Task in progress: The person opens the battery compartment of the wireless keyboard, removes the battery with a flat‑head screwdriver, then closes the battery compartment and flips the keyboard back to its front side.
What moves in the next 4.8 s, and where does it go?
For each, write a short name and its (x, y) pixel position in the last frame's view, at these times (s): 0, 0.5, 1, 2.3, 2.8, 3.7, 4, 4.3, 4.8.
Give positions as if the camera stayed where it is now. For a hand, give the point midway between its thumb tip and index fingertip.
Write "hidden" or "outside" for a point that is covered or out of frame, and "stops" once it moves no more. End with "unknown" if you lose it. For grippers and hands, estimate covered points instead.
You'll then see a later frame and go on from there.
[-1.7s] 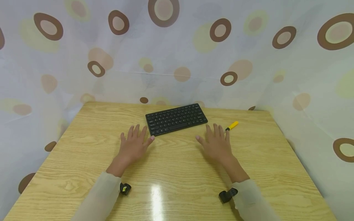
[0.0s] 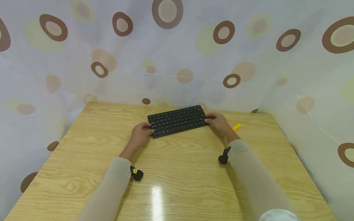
black wireless keyboard: (178, 122) (178, 121) (178, 123) (182, 137) (184, 143) (184, 146) (184, 145) stops
left hand: (158, 127) (157, 127) (156, 126) (157, 136) (158, 142) (156, 136) (157, 133) (158, 133) (158, 128)
right hand: (208, 117) (208, 118) (209, 123) (216, 143) (219, 150) (221, 152) stops

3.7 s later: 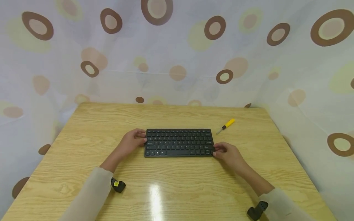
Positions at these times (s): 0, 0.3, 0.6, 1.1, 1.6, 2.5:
black wireless keyboard: (179, 143) (179, 143) (180, 143) (178, 140) (175, 134) (168, 126)
left hand: (151, 134) (152, 132) (153, 131) (152, 126) (151, 117) (153, 98)
right hand: (216, 148) (216, 149) (216, 149) (216, 150) (210, 147) (195, 147)

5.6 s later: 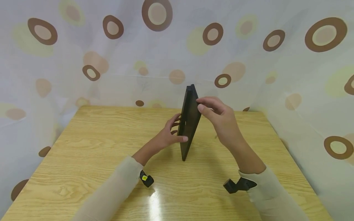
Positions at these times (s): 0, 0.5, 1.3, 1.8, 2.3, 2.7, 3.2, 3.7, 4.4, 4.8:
black wireless keyboard: (189, 122) (192, 122) (197, 123) (191, 130) (182, 138) (178, 143) (176, 144) stops
small black battery cover: hidden hidden hidden (205, 108) (197, 124) (194, 132) (191, 134) stops
left hand: (188, 124) (192, 127) (193, 128) (187, 131) (181, 136) (179, 140) (178, 142) (178, 142) (186, 133) (192, 131)
right hand: (201, 105) (206, 105) (219, 109) (222, 121) (217, 137) (213, 146) (210, 150) (210, 151) (208, 140) (208, 134)

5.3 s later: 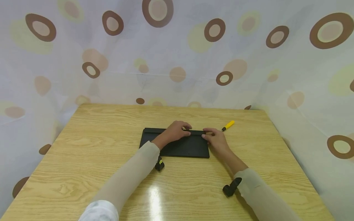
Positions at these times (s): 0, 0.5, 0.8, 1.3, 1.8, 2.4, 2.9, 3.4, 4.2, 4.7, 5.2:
small black battery cover: (193, 133) (192, 132) (191, 131) (192, 132) (192, 131) (191, 130) (186, 123) (169, 122) (161, 120) stops
left hand: (195, 130) (197, 131) (198, 131) (199, 131) (198, 132) (198, 130) (189, 122) (172, 119) (164, 117) (172, 120) (184, 127)

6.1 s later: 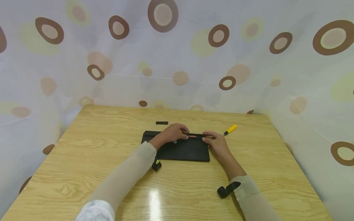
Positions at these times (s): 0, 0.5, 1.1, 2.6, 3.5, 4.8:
yellow-handled screwdriver: (228, 131) (228, 131) (229, 131) (229, 131) (226, 125) (208, 127)
right hand: (205, 134) (223, 123) (234, 126) (236, 129) (234, 123) (213, 119)

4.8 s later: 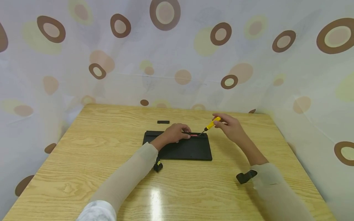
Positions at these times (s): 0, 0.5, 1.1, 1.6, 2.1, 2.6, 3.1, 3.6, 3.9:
yellow-handled screwdriver: (210, 126) (203, 124) (211, 126) (215, 130) stops
right hand: (215, 118) (205, 116) (217, 117) (226, 123) (228, 128) (228, 128) (229, 127) stops

